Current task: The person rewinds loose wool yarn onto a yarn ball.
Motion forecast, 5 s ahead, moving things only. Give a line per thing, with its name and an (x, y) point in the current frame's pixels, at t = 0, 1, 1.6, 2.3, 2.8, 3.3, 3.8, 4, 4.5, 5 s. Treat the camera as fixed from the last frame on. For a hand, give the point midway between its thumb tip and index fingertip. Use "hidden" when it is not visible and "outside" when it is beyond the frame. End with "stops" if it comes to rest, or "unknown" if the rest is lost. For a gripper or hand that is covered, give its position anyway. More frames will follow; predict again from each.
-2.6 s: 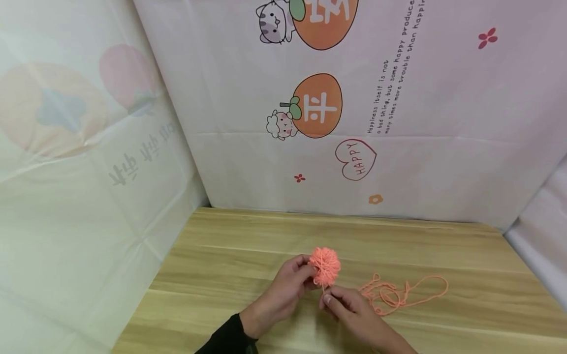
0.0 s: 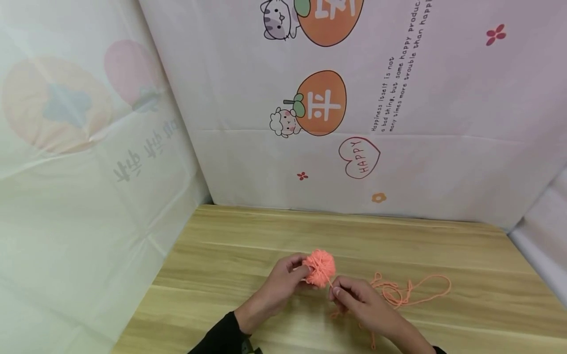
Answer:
coral yarn ball: (320, 268) (326, 264) (324, 268) (314, 266) (317, 267) (330, 295) (330, 311) (329, 313) (321, 294) (317, 275)
left hand: (320, 265) (325, 263) (325, 267) (318, 261) (319, 263) (331, 285) (333, 299) (334, 303) (326, 288) (318, 269)
right hand: (339, 295) (334, 264) (329, 271) (333, 276) (337, 282) (336, 290) (342, 287) (341, 287) (336, 284) (333, 288)

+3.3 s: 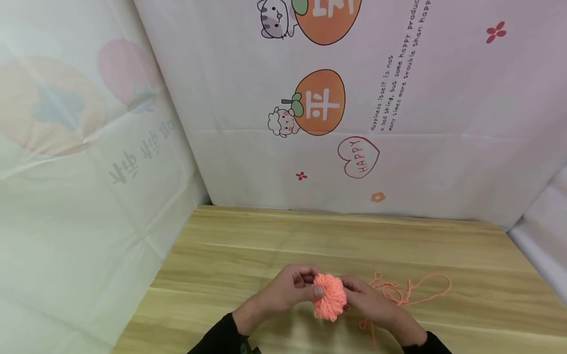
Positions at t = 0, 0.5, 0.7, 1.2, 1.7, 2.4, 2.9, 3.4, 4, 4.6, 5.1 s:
coral yarn ball: (330, 297) (329, 313) (329, 315) (320, 296) (316, 277) (316, 266) (327, 290) (328, 315) (322, 318) (314, 293) (312, 276)
left hand: (330, 287) (332, 300) (333, 305) (325, 289) (317, 270) (317, 262) (327, 283) (328, 305) (328, 308) (318, 285) (313, 272)
right hand: (335, 292) (342, 289) (341, 288) (335, 285) (333, 289) (333, 291) (330, 281) (335, 286) (336, 283) (336, 290) (333, 296)

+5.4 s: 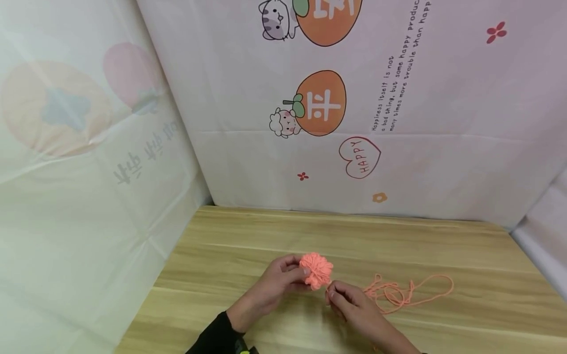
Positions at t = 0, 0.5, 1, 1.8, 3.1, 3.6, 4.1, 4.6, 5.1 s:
coral yarn ball: (316, 270) (326, 289) (329, 308) (322, 295) (323, 277) (326, 306) (324, 308) (319, 309) (314, 288)
left hand: (317, 266) (325, 280) (329, 298) (323, 285) (322, 273) (327, 298) (322, 300) (318, 304) (313, 286)
right hand: (332, 296) (333, 285) (338, 286) (340, 286) (328, 292) (331, 293) (333, 288) stops

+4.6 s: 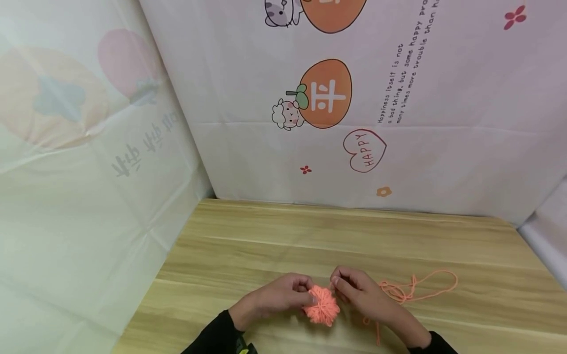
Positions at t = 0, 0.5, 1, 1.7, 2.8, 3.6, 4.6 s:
coral yarn ball: (322, 306) (316, 284) (316, 268) (325, 267) (328, 313) (321, 283) (328, 265)
left hand: (320, 301) (315, 282) (314, 268) (322, 266) (327, 302) (322, 277) (324, 260)

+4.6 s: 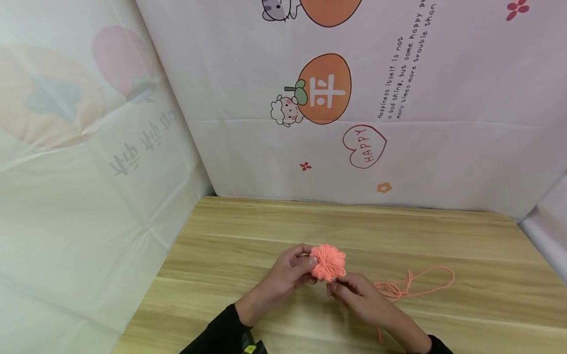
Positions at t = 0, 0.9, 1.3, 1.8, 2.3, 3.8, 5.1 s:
coral yarn ball: (328, 263) (333, 299) (328, 306) (324, 296) (321, 279) (337, 286) (315, 295)
left hand: (323, 257) (331, 288) (329, 296) (325, 288) (322, 273) (333, 276) (318, 287)
right hand: (337, 288) (338, 278) (335, 268) (337, 266) (343, 278) unknown

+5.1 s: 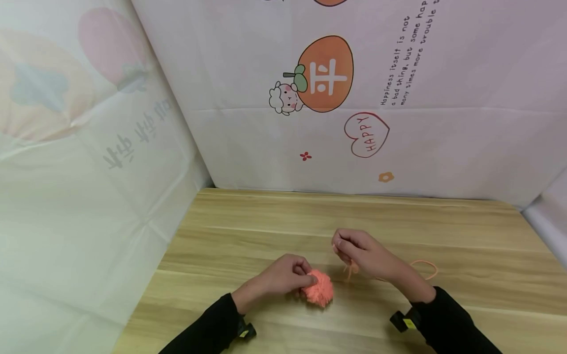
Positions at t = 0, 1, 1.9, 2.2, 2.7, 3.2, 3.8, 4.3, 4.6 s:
coral yarn ball: (317, 288) (316, 241) (338, 271) (332, 287) (321, 283) (315, 261) (318, 244) (329, 247) (333, 245)
left hand: (320, 280) (315, 239) (333, 261) (331, 276) (321, 275) (314, 256) (312, 245) (320, 250) (325, 250)
right hand: (344, 248) (346, 295) (331, 267) (342, 252) (348, 250) (348, 263) (345, 277) (351, 246) (343, 246)

